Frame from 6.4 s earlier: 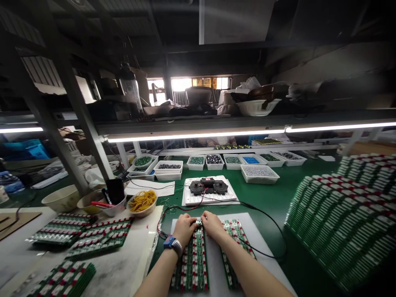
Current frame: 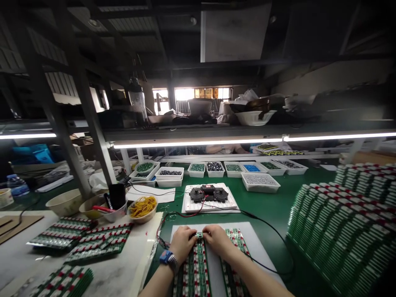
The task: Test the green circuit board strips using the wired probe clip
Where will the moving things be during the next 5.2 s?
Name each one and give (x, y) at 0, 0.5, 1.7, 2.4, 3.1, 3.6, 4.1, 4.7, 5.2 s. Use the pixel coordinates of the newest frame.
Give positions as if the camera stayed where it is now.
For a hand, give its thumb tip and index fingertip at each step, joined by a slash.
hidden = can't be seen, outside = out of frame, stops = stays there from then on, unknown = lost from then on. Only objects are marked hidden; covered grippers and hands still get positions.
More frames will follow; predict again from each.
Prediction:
wired probe clip: (199, 235) (199, 236) (191, 235) (190, 236) (190, 236) (191, 236) (192, 236) (192, 236) (191, 241)
left hand: (196, 236)/(198, 233) (195, 237)/(198, 234) (186, 237)/(190, 232) (187, 238)/(190, 234) (187, 238)/(191, 235) (187, 238)/(190, 237) (187, 237)/(190, 238) (187, 238)/(191, 234) (187, 245)/(191, 240)
right hand: (205, 233)/(201, 236) (204, 232)/(201, 234) (195, 232)/(192, 234) (196, 232)/(193, 234) (194, 230)/(193, 234) (196, 229)/(194, 234) (196, 230)/(194, 234) (197, 234)/(193, 235) (197, 240)/(193, 241)

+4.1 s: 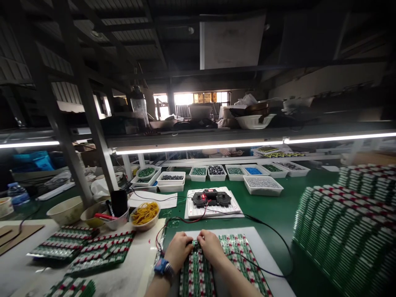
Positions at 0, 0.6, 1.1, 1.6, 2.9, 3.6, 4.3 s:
right hand: (200, 236)/(198, 241) (202, 240)/(197, 242) (201, 247)/(197, 248) (201, 246)/(197, 248) stops

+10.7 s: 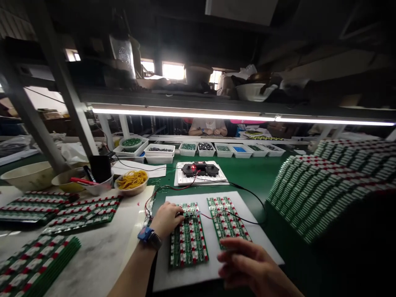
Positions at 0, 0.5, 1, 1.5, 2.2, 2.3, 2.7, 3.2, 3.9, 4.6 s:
left hand: (184, 216)/(185, 214) (184, 217)/(185, 216) (184, 218)/(185, 215) (184, 216)/(186, 214) (183, 224)/(185, 223) (184, 225)/(186, 223) (184, 225)/(187, 222) (183, 224)/(184, 225) stops
right hand: (230, 263)/(218, 254) (195, 207)/(192, 211) (191, 209)/(191, 215) (192, 209)/(191, 215) (193, 218)/(191, 222) (192, 216)/(192, 222) (192, 216)/(191, 221) (188, 216)/(191, 220) (191, 216)/(191, 220) (192, 215)/(190, 219)

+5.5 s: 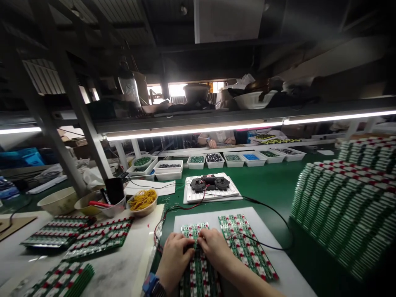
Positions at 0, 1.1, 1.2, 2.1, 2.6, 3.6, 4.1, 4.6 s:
wired probe clip: (196, 243) (195, 243) (195, 243) (196, 242) (196, 243) (197, 242) (197, 254) (197, 252)
left hand: (191, 248)/(196, 244) (191, 249)/(196, 244) (191, 249)/(196, 244) (191, 249)/(196, 244) (191, 249)/(196, 243) (191, 247)/(196, 240) (191, 257)/(197, 254) (192, 258)/(198, 255)
right hand: (200, 237)/(199, 242) (196, 237)/(200, 242) (196, 238)/(200, 243) (200, 239)/(199, 244) (200, 238)/(200, 245) (201, 238)/(198, 244) (203, 252)/(200, 254) (202, 250)/(201, 253)

